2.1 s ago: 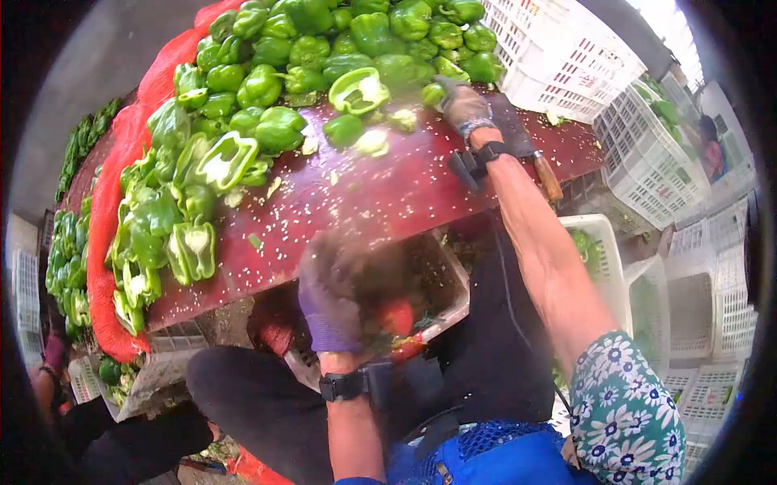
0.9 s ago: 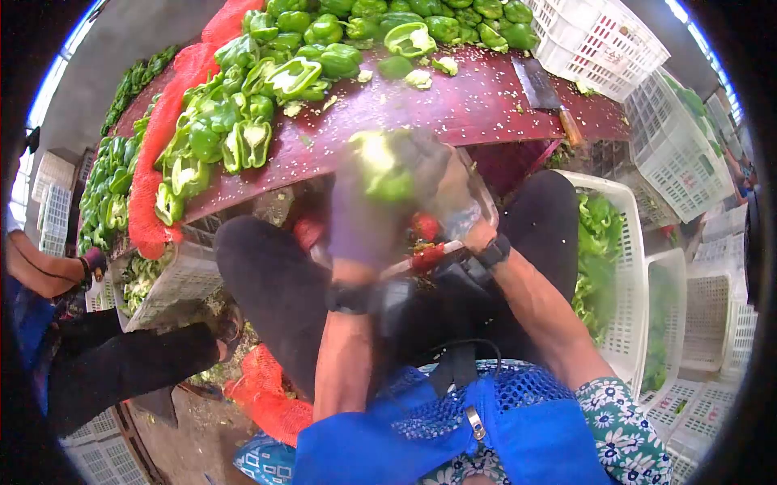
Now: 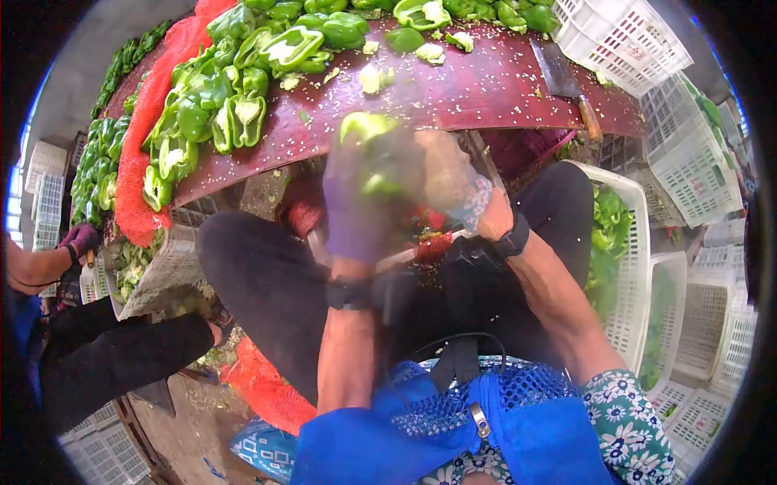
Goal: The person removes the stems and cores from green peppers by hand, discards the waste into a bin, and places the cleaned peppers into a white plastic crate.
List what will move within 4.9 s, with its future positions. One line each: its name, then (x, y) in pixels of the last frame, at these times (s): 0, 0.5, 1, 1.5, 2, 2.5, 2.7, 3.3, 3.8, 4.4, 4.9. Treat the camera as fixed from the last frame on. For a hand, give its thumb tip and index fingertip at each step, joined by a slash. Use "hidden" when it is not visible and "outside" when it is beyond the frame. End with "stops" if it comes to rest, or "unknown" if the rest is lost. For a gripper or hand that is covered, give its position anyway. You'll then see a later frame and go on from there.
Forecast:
green pepper half: (374, 152) (386, 141) (393, 147) (398, 127) (616, 152) hidden hidden hidden hidden hidden hidden
small green pepper half: (404, 40) (404, 40) (404, 40) (404, 40) (404, 40) (404, 40) (398, 40) (433, 40) (408, 111) (408, 121) (426, 138)
left hand: (359, 140)/(375, 119) (395, 137)/(384, 102) (394, 151)/(378, 118) (341, 124)/(363, 105) (375, 61)/(362, 53) (401, 85)/(382, 69) (372, 97)/(360, 84) (338, 80)/(339, 76) (409, 114)/(388, 67) (419, 133)/(402, 101) (383, 113)/(379, 123)
right hand: (380, 167)/(380, 158) (413, 151)/(411, 145) (424, 143)/(426, 120) (390, 146)/(402, 94) (599, 144)/(610, 119) (393, 91)/(390, 86) (394, 48)/(388, 21) (427, 47)/(427, 27) (421, 126)/(426, 80) (413, 132)/(412, 105) (440, 132)/(428, 114)

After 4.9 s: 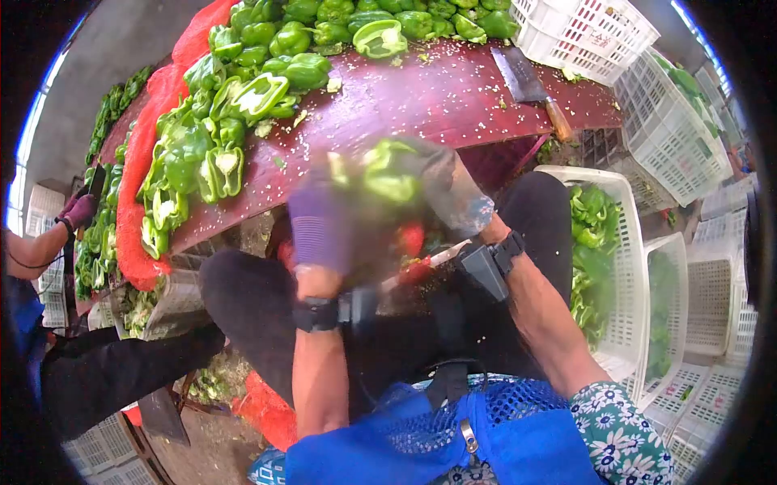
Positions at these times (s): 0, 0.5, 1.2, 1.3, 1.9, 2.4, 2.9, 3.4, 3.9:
small green pepper half: (391, 171) (374, 152) hidden hidden hidden hidden hidden hidden hidden
round green pepper half: (380, 39) (380, 39) (380, 39) (379, 40) (338, 125) (331, 187) (353, 181) (345, 175) (335, 176)
left hand: (340, 157)/(342, 164) (344, 154)/(372, 145) (377, 142)/(362, 120) (376, 144)/(358, 120) (315, 136)/(302, 122) (301, 166)/(330, 148) (337, 170)/(352, 160) (311, 158)/(342, 145) (331, 166)/(332, 141)
right hand: (397, 166)/(387, 149) (392, 162)/(395, 147) (406, 47)/(412, 30) (390, 36)/(403, 28) (340, 134)/(338, 104) (344, 206)/(333, 170) (352, 188)/(358, 160) (350, 185)/(352, 158) (406, 72)/(407, 61)

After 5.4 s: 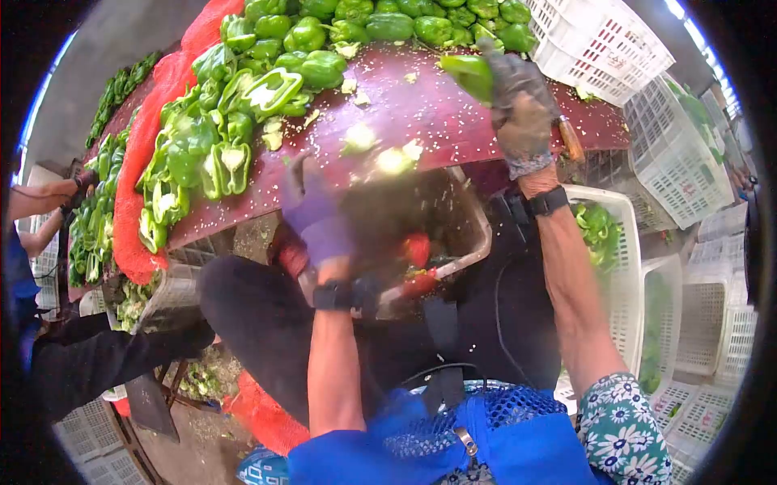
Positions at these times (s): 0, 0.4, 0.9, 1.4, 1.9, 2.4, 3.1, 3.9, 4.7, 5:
round green pepper half: (470, 75) (594, 204) hidden hidden hidden hidden hidden hidden hidden hidden
long green pepper half: (272, 92) (272, 92) (272, 92) (280, 135) (349, 191) (329, 184) (335, 182) (436, 92) hidden hidden
lobed green pepper half: (226, 169) (226, 169) (226, 169) (226, 169) (226, 169) (226, 169) (226, 169) (226, 169) (234, 162) (282, 151)
left hand: (308, 159)/(302, 154) (418, 117)/(402, 98) (269, 134)/(271, 129) (240, 127)/(278, 110) (332, 170)/(351, 166) (314, 180)/(326, 153) (292, 178)/(320, 152) (302, 162)/(304, 155) (235, 178)/(213, 179) (282, 170)/(266, 160)
right hand: (499, 103)/(488, 67) (617, 209)/(619, 175) (293, 87)/(293, 66) (304, 157)/(271, 142) (352, 200)/(335, 180) (358, 212)/(346, 199) (391, 173)/(406, 162) (468, 115)/(454, 85) (487, 160)/(472, 123) (296, 156)/(291, 118)

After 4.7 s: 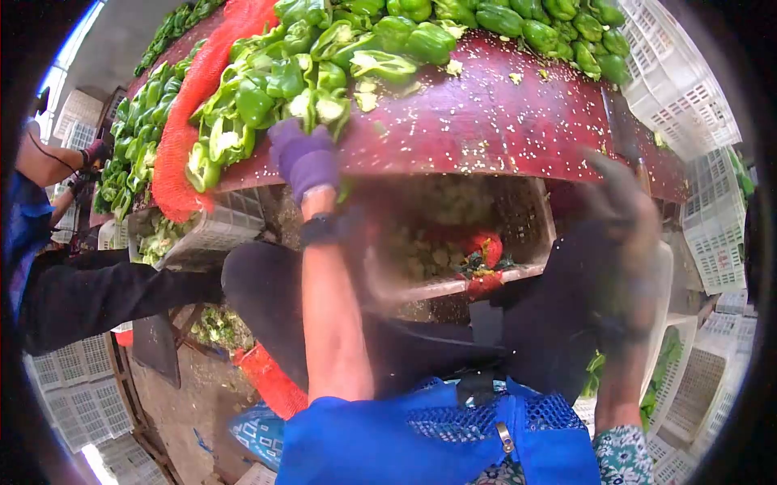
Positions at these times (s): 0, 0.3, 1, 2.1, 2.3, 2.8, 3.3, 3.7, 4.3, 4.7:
lobed green pepper half: (318, 113) (380, 115) (389, 122) (457, 190) (463, 197) (451, 194) (469, 178) (483, 188) (472, 172) (501, 154)
left hand: (316, 130)/(290, 126) (377, 135)/(361, 120) (384, 116)/(367, 83) (475, 203)/(467, 149) (479, 190)/(479, 153) (441, 174)/(458, 159) (468, 164)/(471, 119) (504, 181)/(503, 131) (461, 151)/(463, 106) (494, 158)/(487, 119)
right hand: (599, 192)/(594, 154) (399, 125)/(400, 84) (445, 145)/(422, 104) (478, 224)/(466, 198) (482, 231)/(463, 216) (492, 194)/(499, 165) (487, 181)/(489, 171) (482, 226)/(479, 218) (517, 191)/(504, 160) (512, 168)/(506, 136)

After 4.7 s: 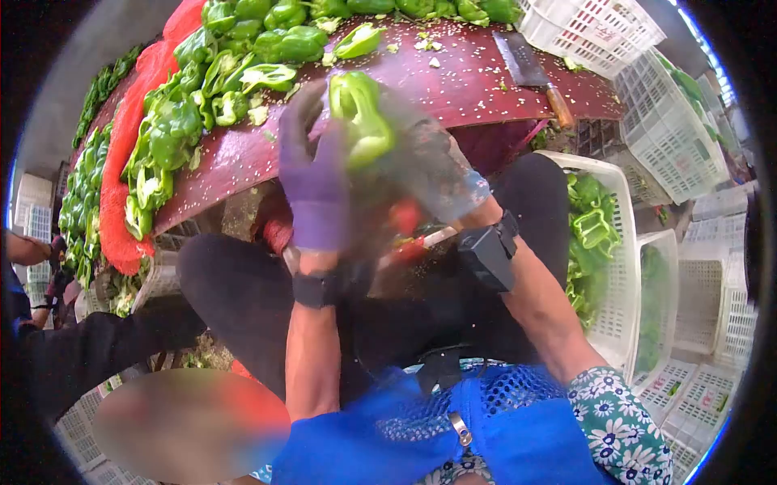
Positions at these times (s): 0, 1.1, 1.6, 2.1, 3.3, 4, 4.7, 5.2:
green pepper piece: (359, 41) hidden (341, 155) (315, 197) (360, 171) (352, 160) (331, 164) (337, 163)
left hand: (337, 122)/(325, 90) (349, 137)/(350, 140) (310, 133)/(314, 130) (306, 191)/(300, 168) (330, 147)/(340, 138) (352, 154)/(336, 122) (293, 145)/(317, 118) (356, 166)/(330, 136)
right hand: (378, 128)/(367, 101) (380, 52)/(370, 42) (345, 184)/(320, 154) (334, 205)/(319, 178) (361, 149)/(348, 137) (387, 50)/(361, 50) (341, 162)/(340, 156) (354, 161)/(348, 146)

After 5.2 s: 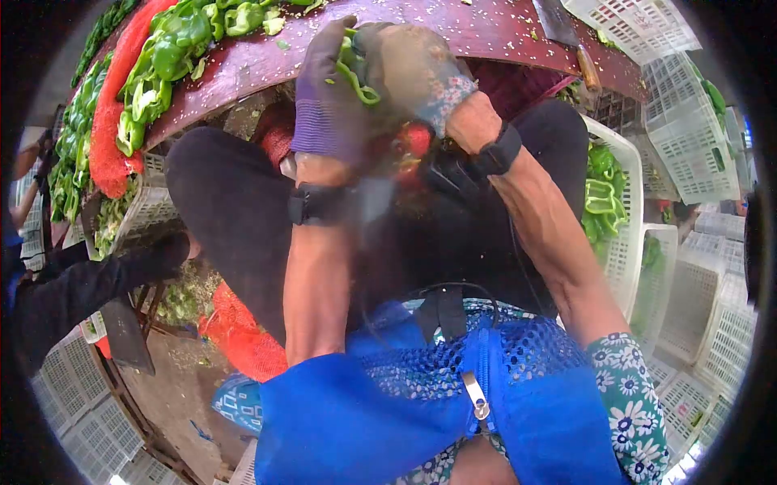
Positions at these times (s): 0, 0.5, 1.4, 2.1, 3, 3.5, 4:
green pepper piece: (356, 67) (375, 76) (395, 55) (411, 52) outside (413, 40) (358, 66)
left hand: (379, 64)/(356, 32) (385, 50)/(394, 39) (387, 12)/outside (405, 22)/(411, 0) (335, 10)/outside (350, 46)/(349, 30) (354, 42)/(366, 19)
right hand: (375, 65)/(371, 49) (408, 81)/(388, 59) (418, 88)/(391, 55) (409, 110)/(401, 59) (465, 43)/(452, 9) (443, 47)/(425, 12) (430, 76)/(427, 45)

